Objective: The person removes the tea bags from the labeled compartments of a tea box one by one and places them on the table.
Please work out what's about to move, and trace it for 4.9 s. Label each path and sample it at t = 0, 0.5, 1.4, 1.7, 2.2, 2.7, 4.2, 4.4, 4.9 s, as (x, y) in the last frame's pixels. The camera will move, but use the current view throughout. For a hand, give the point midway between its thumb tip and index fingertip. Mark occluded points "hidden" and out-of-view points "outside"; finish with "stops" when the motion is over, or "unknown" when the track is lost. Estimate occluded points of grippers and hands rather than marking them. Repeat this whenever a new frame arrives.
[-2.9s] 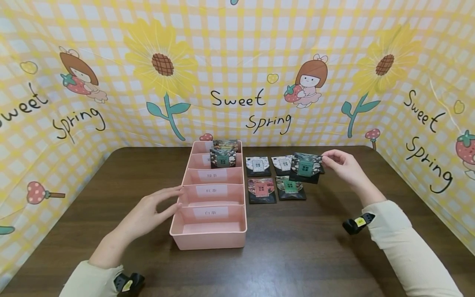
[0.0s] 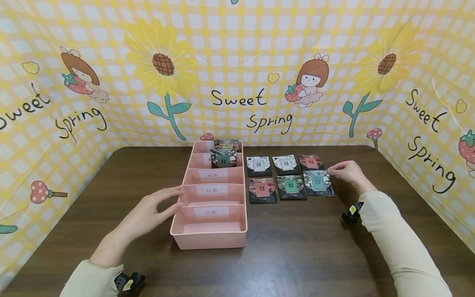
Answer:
right hand: (319, 171) (317, 174) (313, 168) (304, 164) (288, 161) (273, 160) (234, 151) (231, 151) (228, 150)

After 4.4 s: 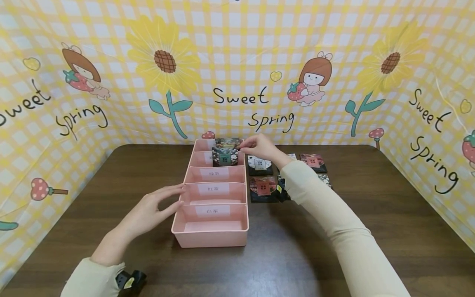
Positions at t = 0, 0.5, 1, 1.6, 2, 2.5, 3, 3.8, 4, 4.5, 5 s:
teal-label black tea bag: (225, 158) (225, 158) (225, 157) (226, 155) (227, 150) (231, 144) (239, 145) (248, 151) (251, 152) (258, 157) (267, 166)
right hand: (233, 149) (230, 149) (228, 150) (228, 145) (229, 141) (236, 135) (246, 136) (255, 141) (258, 142) (266, 148) (274, 156)

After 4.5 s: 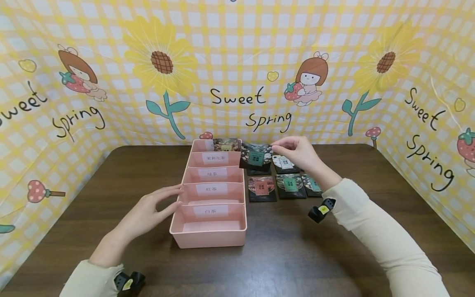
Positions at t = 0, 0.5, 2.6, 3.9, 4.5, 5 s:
teal-label black tea bag: (255, 157) (264, 165) (266, 212) (265, 215) stops
right hand: (263, 147) (272, 156) (272, 198) (268, 200) stops

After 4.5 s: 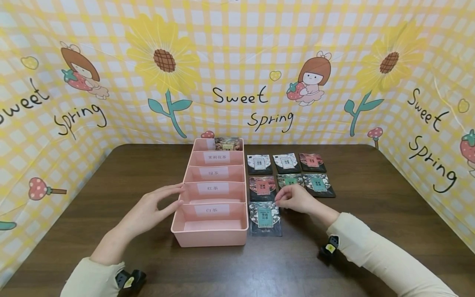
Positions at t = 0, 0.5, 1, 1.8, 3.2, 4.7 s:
right hand: (268, 203) (267, 202) (268, 202) (262, 179) (242, 144) (233, 140)

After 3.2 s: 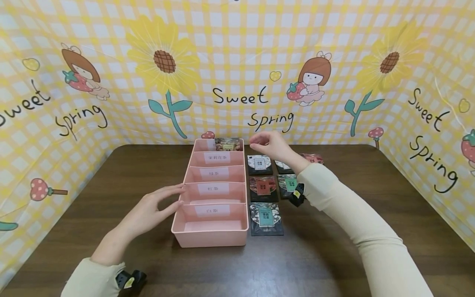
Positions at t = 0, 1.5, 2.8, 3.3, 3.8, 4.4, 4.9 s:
yellow-label black tea bag: (227, 145) (227, 145) (228, 144) (228, 144) (229, 143) (231, 137) (236, 137)
right hand: (242, 144) (233, 140) (231, 140) (231, 142) (231, 138) (235, 128) (241, 128)

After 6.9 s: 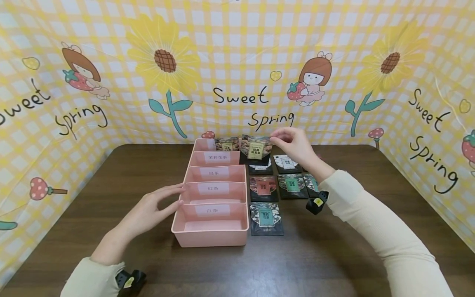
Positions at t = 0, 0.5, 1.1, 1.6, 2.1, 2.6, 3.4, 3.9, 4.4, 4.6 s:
yellow-label black tea bag: (255, 150) (263, 155) (273, 160) (282, 164) (291, 174) (296, 183) (299, 204) (299, 212) stops
right hand: (261, 139) (269, 142) (278, 146) (288, 151) (296, 161) (302, 169) (301, 187) (300, 193) stops

